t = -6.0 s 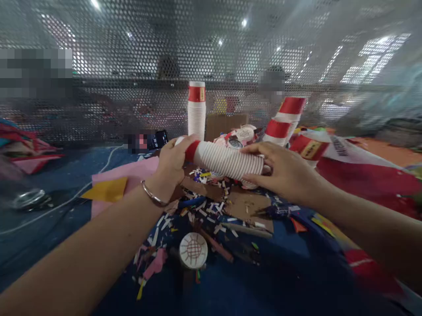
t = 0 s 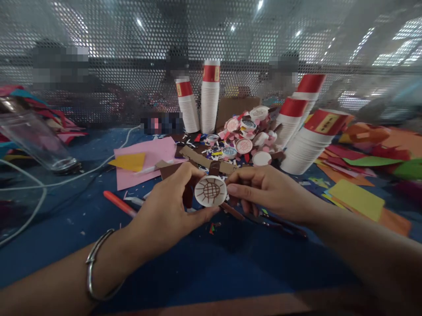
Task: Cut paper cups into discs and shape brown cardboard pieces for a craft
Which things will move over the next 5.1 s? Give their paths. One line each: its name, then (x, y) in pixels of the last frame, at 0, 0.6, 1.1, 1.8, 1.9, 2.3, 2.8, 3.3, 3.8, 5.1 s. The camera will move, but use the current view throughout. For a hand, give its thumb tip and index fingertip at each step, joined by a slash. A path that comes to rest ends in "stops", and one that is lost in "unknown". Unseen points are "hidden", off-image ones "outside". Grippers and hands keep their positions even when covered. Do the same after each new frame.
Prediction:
white paper cup disc with brown grid pattern and brown strips: (210, 190) (211, 178) (209, 178) (197, 171) (199, 173) (194, 170) (193, 169) (178, 156) (198, 178) (202, 180)
blue hot glue gun: (310, 189) (310, 189) (310, 189) (310, 189) (310, 189) (310, 189) (310, 189) (310, 189) (310, 189) (326, 171)
left hand: (221, 207)/(208, 185) (216, 179)/(210, 177) (215, 179)/(208, 177) (204, 169)/(202, 164) (206, 172)/(204, 165) (202, 169)/(197, 161) (202, 171)/(197, 162) (174, 150)/(181, 152) (201, 171)/(205, 174) (209, 172)/(208, 174)
right hand: (222, 194)/(224, 198) (222, 197)/(226, 205) (222, 196)/(228, 206) (235, 186)/(244, 203) (242, 189)/(241, 199) (327, 202)/(323, 195) (321, 199)/(319, 193) (266, 188)/(267, 198) (280, 175)/(278, 182) (315, 192)/(331, 200)

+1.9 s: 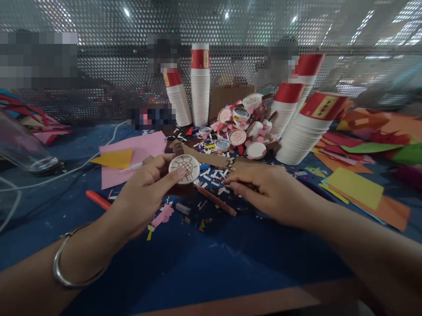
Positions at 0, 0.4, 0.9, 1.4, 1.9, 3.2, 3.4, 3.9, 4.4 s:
white paper cup disc with brown grid pattern and brown strips: (184, 169) (178, 165) (176, 165) (159, 150) (182, 173) (185, 176) (189, 177) stops
blue hot glue gun: (307, 181) (307, 181) (307, 181) (307, 181) (307, 181) (320, 160) (304, 162) (259, 155) (258, 158)
left hand: (190, 167)/(190, 160) (184, 164)/(182, 156) (185, 166)/(181, 157) (155, 144)/(162, 146) (184, 166)/(190, 169) (191, 167)/(193, 168) (191, 166)/(194, 172) (188, 171)/(193, 168) (184, 170)/(192, 166)
right hand: (231, 183)/(231, 194) (322, 193)/(318, 186) (316, 190)/(314, 183) (256, 181)/(258, 192) (272, 166)/(270, 174) (309, 183)/(326, 191) (292, 188)/(310, 198) (248, 180)/(271, 195) (244, 179)/(268, 197)

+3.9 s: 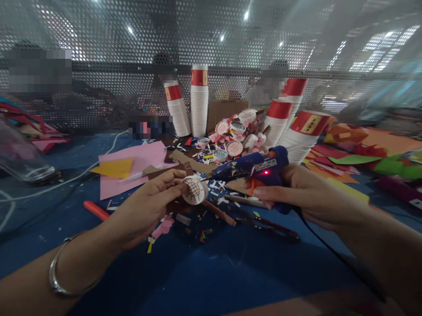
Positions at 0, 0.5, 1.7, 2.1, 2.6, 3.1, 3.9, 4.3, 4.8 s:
blue hot glue gun: (258, 167) (257, 169) (258, 175) (258, 175) (263, 173) (262, 175) (261, 176) (261, 175) (264, 173)
right hand: (249, 190)/(271, 205) (245, 190)/(267, 206) (247, 195)/(239, 190) (246, 194)/(239, 190) (248, 195)/(240, 190) (248, 196)/(240, 189) (247, 196)/(241, 194) (248, 190)/(239, 192) (248, 193)/(242, 192)

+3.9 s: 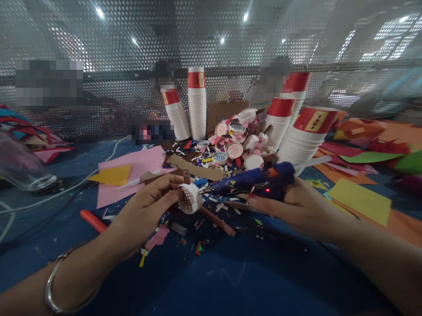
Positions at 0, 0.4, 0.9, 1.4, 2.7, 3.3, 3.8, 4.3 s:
white paper cup disc with brown grid pattern and brown strips: (189, 198) (188, 198) (186, 193) (188, 193) (190, 194) (182, 186) (181, 188) (175, 183)
blue hot glue gun: (261, 182) (261, 181) (264, 179) (260, 183) hidden (273, 162) (287, 175) (266, 191)
left hand: (185, 187)/(191, 183) (183, 187)/(189, 183) (185, 186)/(190, 185) (185, 188)/(193, 188) (189, 192)/(193, 193) (178, 185)/(184, 180) (176, 187)/(181, 185) (172, 183)/(179, 177)
right hand: (245, 205)/(240, 202) (246, 199)/(237, 199) (245, 202)/(240, 200) (243, 202)/(234, 194) unknown

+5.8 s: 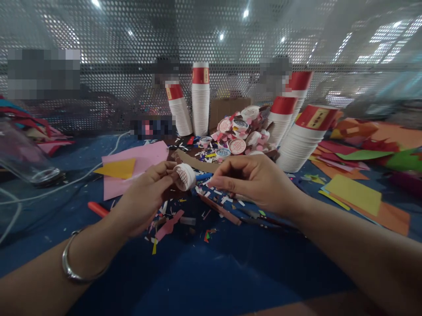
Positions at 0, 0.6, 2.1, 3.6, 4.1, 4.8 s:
white paper cup disc with brown grid pattern and brown strips: (185, 177) (197, 189) (200, 191) (168, 159) (168, 159) (181, 171)
small pink paper strip: hidden (207, 182) (206, 180) hidden hidden (184, 158)
left hand: (183, 172)/(188, 170) (193, 181)/(195, 177) (196, 184)/(202, 177) (165, 161)/(167, 156) (167, 161)/(169, 156) (180, 176)/(180, 171)
right hand: (207, 186)/(213, 187) (207, 181)/(221, 185) (206, 180)/(215, 191) (165, 230)/(164, 225) (170, 228)/(167, 229) (204, 183)/(202, 182)

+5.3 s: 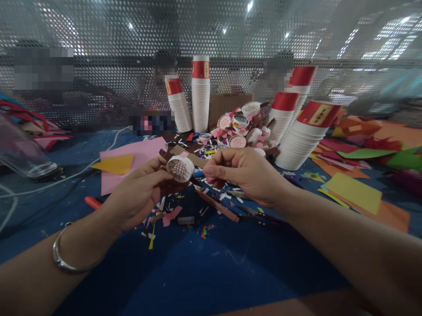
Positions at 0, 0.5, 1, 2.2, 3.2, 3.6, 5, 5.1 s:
white paper cup disc with brown grid pattern and brown strips: (180, 169) (181, 175) (185, 173) (179, 176) (185, 181) (184, 182) (177, 173) (178, 173)
small pink paper strip: (184, 154) (187, 155) (190, 156) (190, 166) hidden hidden hidden hidden
small pink paper strip: (207, 167) (205, 174) hidden (194, 183) (196, 176) (196, 177) (189, 171) (189, 171)
right hand: (198, 171)/(208, 174) (198, 166)/(205, 178) (196, 172)/(201, 185) (189, 193)/(198, 188) (188, 196)/(200, 190) (189, 198)/(200, 192) (197, 183)/(200, 184) (196, 185)/(199, 186)

